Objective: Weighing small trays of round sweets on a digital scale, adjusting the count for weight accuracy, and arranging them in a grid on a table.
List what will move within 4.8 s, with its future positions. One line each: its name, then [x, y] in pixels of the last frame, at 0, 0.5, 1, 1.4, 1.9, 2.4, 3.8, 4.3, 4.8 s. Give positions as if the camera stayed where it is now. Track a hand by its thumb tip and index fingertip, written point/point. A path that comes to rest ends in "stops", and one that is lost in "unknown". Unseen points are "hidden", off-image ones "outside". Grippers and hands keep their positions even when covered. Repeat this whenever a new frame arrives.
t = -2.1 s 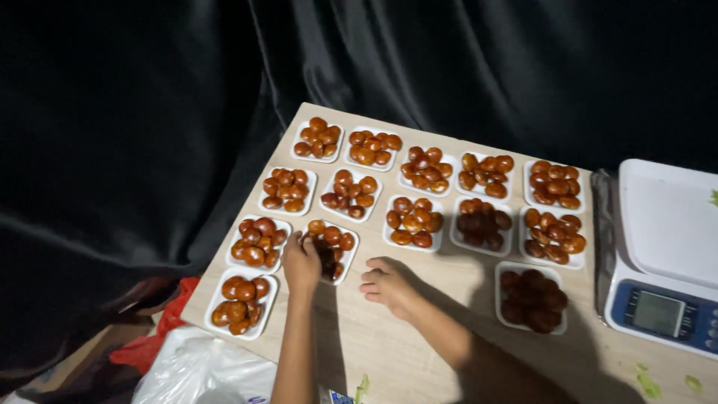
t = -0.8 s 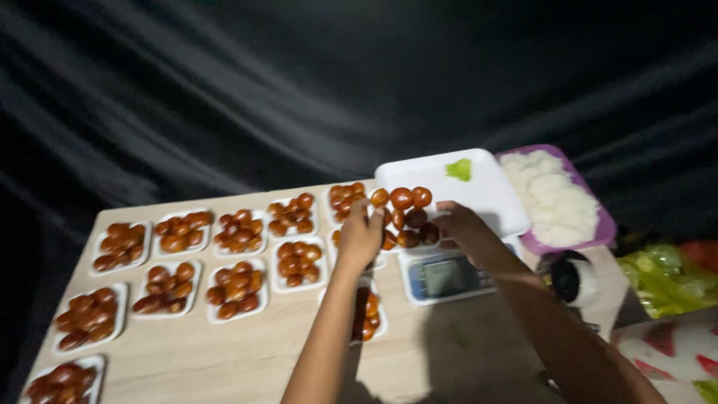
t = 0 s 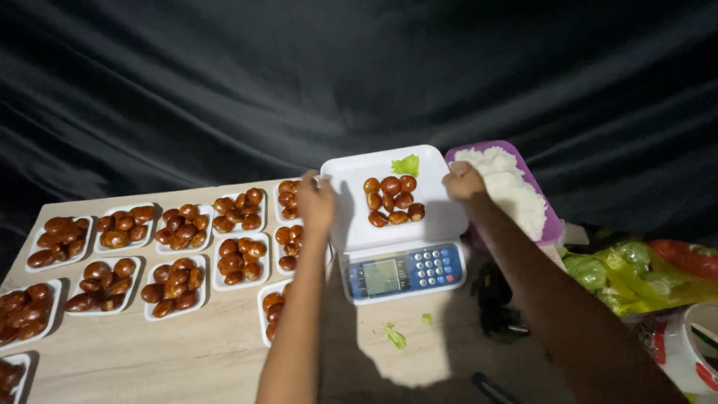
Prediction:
white tray of round brown sweets: [394, 202] [394, 202] [397, 197] [335, 210] [227, 333] [214, 336] stops
white tray of round brown sweets: [103, 285] [103, 285] [103, 285] [103, 285] [103, 285] [103, 285] [138, 284] [132, 291] [127, 285]
left hand: [322, 178]/[314, 174] [286, 174]/[278, 171] [379, 196]/[371, 193] [312, 213]/[302, 208] [208, 337]/[206, 328] [187, 315]/[190, 313] [127, 280]/[117, 273] [107, 282]/[103, 279] [94, 271]/[94, 270]
right hand: [447, 177]/[450, 169] [459, 165]/[463, 156] [420, 197]/[421, 199] [372, 206]/[369, 195] [260, 342]/[256, 326] [272, 375]/[267, 371] [142, 289]/[172, 278] [140, 293]/[169, 275] [139, 294]/[160, 279]

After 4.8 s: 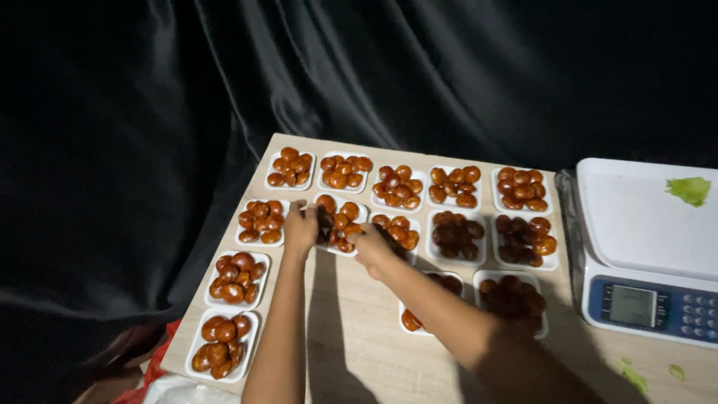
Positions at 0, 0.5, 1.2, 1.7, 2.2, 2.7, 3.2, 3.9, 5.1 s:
white tray of round brown sweets: [338, 224] [483, 193] [625, 221] [623, 221] [627, 220] [629, 205] [406, 206] [329, 235] [328, 241]
left hand: [310, 203]/[304, 201] [448, 167]/[438, 166] [596, 201]/[576, 198] [545, 168]/[531, 163] [580, 193]/[560, 189] [596, 187]/[567, 184] [377, 182]/[370, 184] [311, 215]/[312, 219] [330, 184]/[325, 182]
right hand: [347, 236]/[357, 227] [499, 211]/[510, 198] [659, 227]/[655, 219] [706, 200]/[694, 199] [659, 214]/[655, 207] [650, 193]/[647, 183] [423, 201]/[425, 192] [337, 236]/[341, 231] [364, 177]/[363, 174]

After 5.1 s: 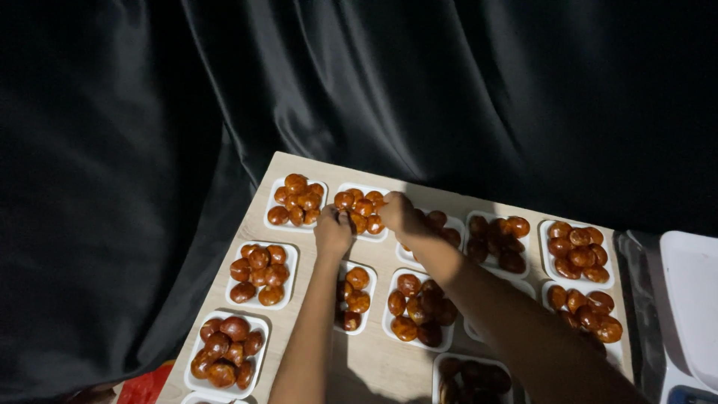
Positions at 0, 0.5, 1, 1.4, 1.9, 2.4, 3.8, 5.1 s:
white tray of round brown sweets: [361, 211] [361, 213] [448, 205] [643, 266] [676, 302] [668, 297] outside [369, 237]
left hand: [343, 212]/[335, 207] [338, 213]/[329, 204] [411, 203]/[402, 193] [613, 269]/[593, 252] [668, 303]/[643, 287] [636, 279]/[619, 259] [702, 284]/[656, 266] [344, 216]/[338, 215]
right hand: [385, 209]/[383, 203] [386, 208]/[389, 202] [480, 197]/[484, 185] [700, 262]/[694, 244] outside/[714, 282] outside outside [395, 249]/[394, 232]

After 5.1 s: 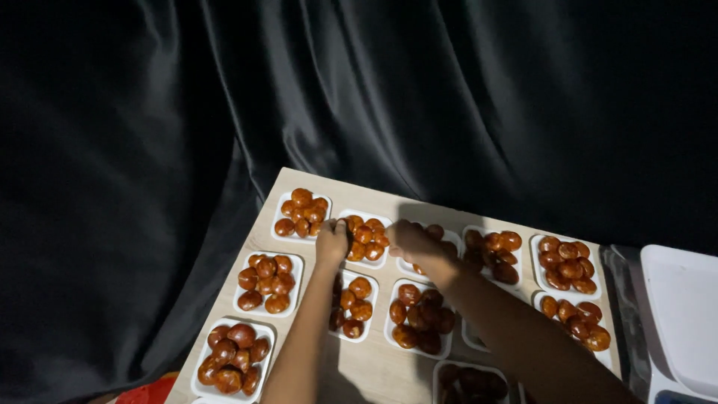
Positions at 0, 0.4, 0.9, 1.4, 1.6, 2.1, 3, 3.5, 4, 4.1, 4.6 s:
white tray of round brown sweets: [302, 214] [307, 214] [302, 216] [346, 199] [430, 207] [652, 304] [689, 318] [689, 318] [653, 303] [662, 304] [626, 280]
left hand: [341, 220]/[336, 221] [277, 212]/[277, 208] [279, 207]/[275, 201] [316, 180]/[311, 174] [397, 185]/[394, 176] [610, 277]/[586, 260] [594, 269]/[576, 257] [569, 257]/[550, 241] [626, 283]/[593, 264] [646, 292]/[608, 271] [597, 265]/[571, 244]
right hand: [388, 251]/[388, 236] [362, 201]/[362, 201] [303, 202]/[316, 206] [380, 188]/[376, 185] [466, 202]/[467, 193] [707, 292]/[689, 286] outside outside [715, 304]/[701, 290] [713, 305]/[700, 293] [688, 281]/[677, 262]

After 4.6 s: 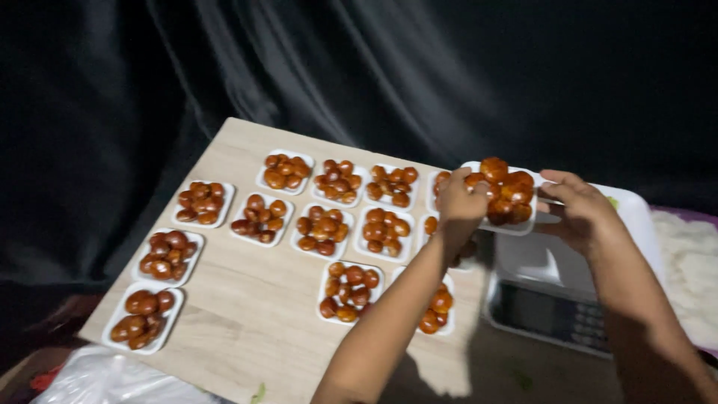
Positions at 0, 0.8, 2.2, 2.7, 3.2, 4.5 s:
white tray of round brown sweets: [499, 194] [254, 175] [237, 155] stops
white tray of round brown sweets: [202, 203] [202, 203] [209, 209] [281, 182] [503, 204] [536, 224]
left hand: [480, 184]/[467, 171] [232, 161]/[230, 156] [193, 195]/[197, 204] [258, 155]/[258, 166] [486, 170]/[469, 173] [479, 165]/[466, 160]
right hand: [541, 188]/[539, 175] [268, 169]/[271, 163] [214, 195]/[240, 191] [310, 171]/[318, 166] [539, 194]/[536, 187] [615, 193]/[611, 187]

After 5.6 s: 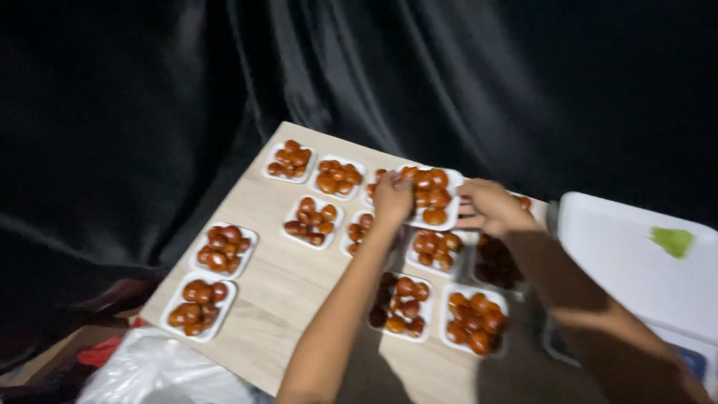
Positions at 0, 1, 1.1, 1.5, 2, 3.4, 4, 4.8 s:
white tray of round brown sweets: [429, 195] [267, 198] stops
white tray of round brown sweets: [223, 249] [223, 249] [223, 249] [236, 255] [269, 226] [587, 253] [587, 253] [555, 217]
left hand: [406, 179]/[395, 175] [252, 189]/[249, 190] [243, 201]/[241, 201] [231, 231]/[232, 240] [257, 199]/[256, 208] [556, 213]/[547, 214] [511, 181]/[509, 182] [541, 195]/[524, 191]
right hand: [452, 193]/[451, 191] [291, 199]/[304, 198] [284, 203]/[298, 201] [261, 261]/[273, 261] [298, 233]/[307, 224] [640, 260]/[637, 256] [694, 241]/[690, 240] [592, 211]/[584, 213]

